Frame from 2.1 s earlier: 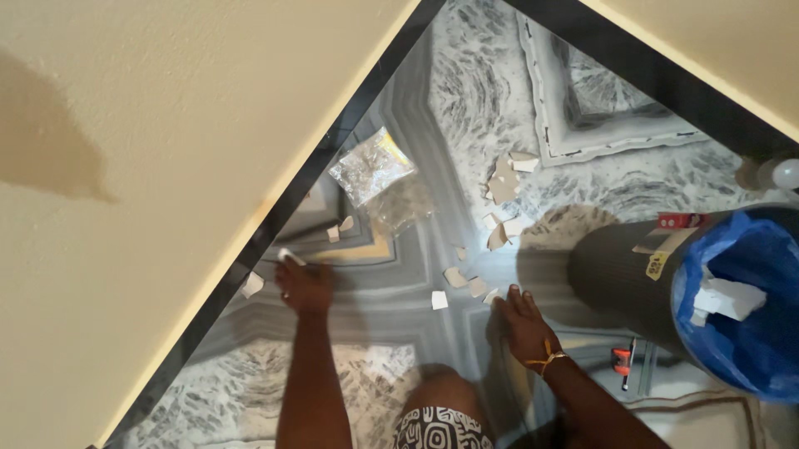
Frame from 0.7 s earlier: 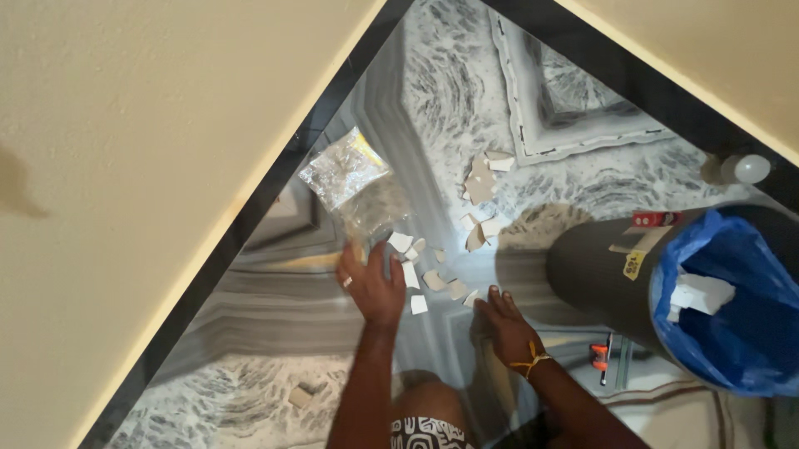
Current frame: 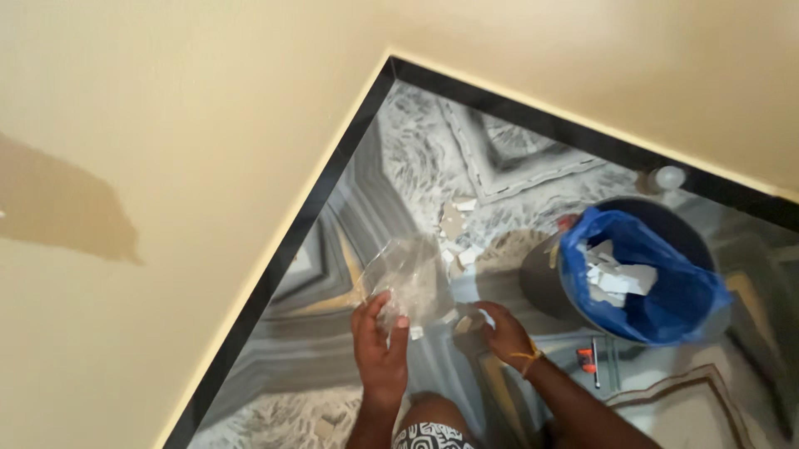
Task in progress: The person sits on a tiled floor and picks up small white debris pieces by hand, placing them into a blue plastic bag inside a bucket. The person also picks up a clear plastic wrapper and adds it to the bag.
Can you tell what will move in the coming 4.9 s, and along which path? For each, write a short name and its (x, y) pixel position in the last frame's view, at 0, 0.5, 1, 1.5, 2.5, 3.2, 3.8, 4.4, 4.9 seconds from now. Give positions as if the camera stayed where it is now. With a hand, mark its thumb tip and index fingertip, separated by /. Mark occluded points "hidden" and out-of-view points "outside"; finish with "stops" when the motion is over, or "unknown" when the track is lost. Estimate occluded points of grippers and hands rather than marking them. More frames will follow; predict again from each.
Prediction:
clear plastic wrapper: (407, 281) (598, 296) (635, 263) (641, 274) (528, 382) (490, 364) (509, 371) stops
angular white debris piece: (399, 271) (399, 271) (399, 271) (399, 271) (399, 271) (399, 271) (401, 273) (428, 286) (530, 314)
small bunch of white debris: (463, 258) (463, 258) (463, 258) (463, 258) (463, 258) (463, 258) (468, 265) (499, 329) (627, 321)
left hand: (401, 320)/(387, 296) (512, 349)/(492, 313) (522, 361)/(505, 330) (567, 336)/(563, 311) (476, 288)/(482, 274) (434, 306)/(392, 279) (440, 311)/(411, 271) (452, 320)/(432, 285) (552, 337)/(546, 312)
right hand: (482, 323)/(475, 301) (616, 315)/(620, 299) (666, 283)/(684, 253) (701, 287)/(707, 269) (590, 380)/(594, 362) (501, 349)/(505, 320) (456, 273)/(449, 255) (508, 323)/(506, 316) (663, 336)/(658, 316)

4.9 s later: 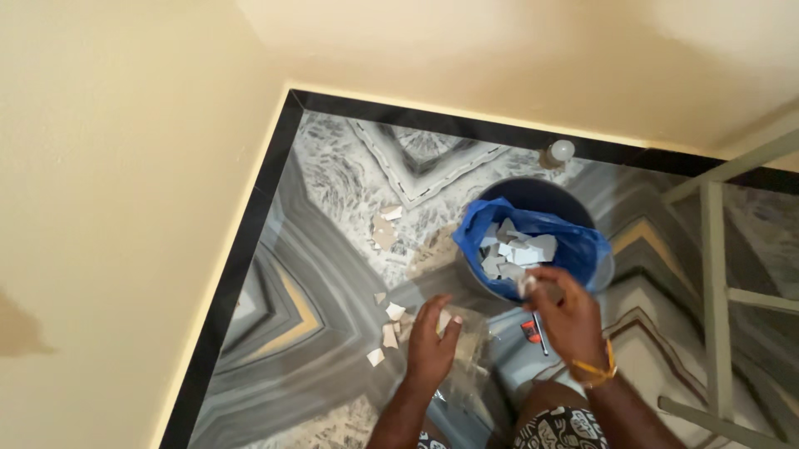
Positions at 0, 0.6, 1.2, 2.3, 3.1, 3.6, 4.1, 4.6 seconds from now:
oblong white debris piece: (390, 335) (390, 335) (386, 338) (394, 322) (410, 338) (439, 333) (489, 327) (506, 318)
small bunch of white debris: (528, 284) (556, 252) hidden hidden hidden hidden hidden hidden
beige debris piece: (385, 319) (385, 319) (385, 319) hidden (428, 326) (467, 319) (502, 305) (523, 298)
beige debris piece: (398, 319) (398, 319) (398, 319) (446, 332) (471, 313) (537, 266) hidden hidden
left hand: (456, 319)/(448, 298) (453, 352)/(453, 339) (394, 348)/(368, 335) (404, 319)/(397, 316) (425, 320)/(426, 321) (457, 314)/(458, 310) (483, 292)/(492, 278) (497, 286)/(508, 267)
right hand: (530, 291)/(526, 275) (554, 251)/(548, 239) (451, 334)/(444, 320) (448, 341)/(443, 326) (475, 313)/(476, 305) (535, 281)/(541, 262) (541, 274)/(546, 252) (532, 280)/(528, 264)

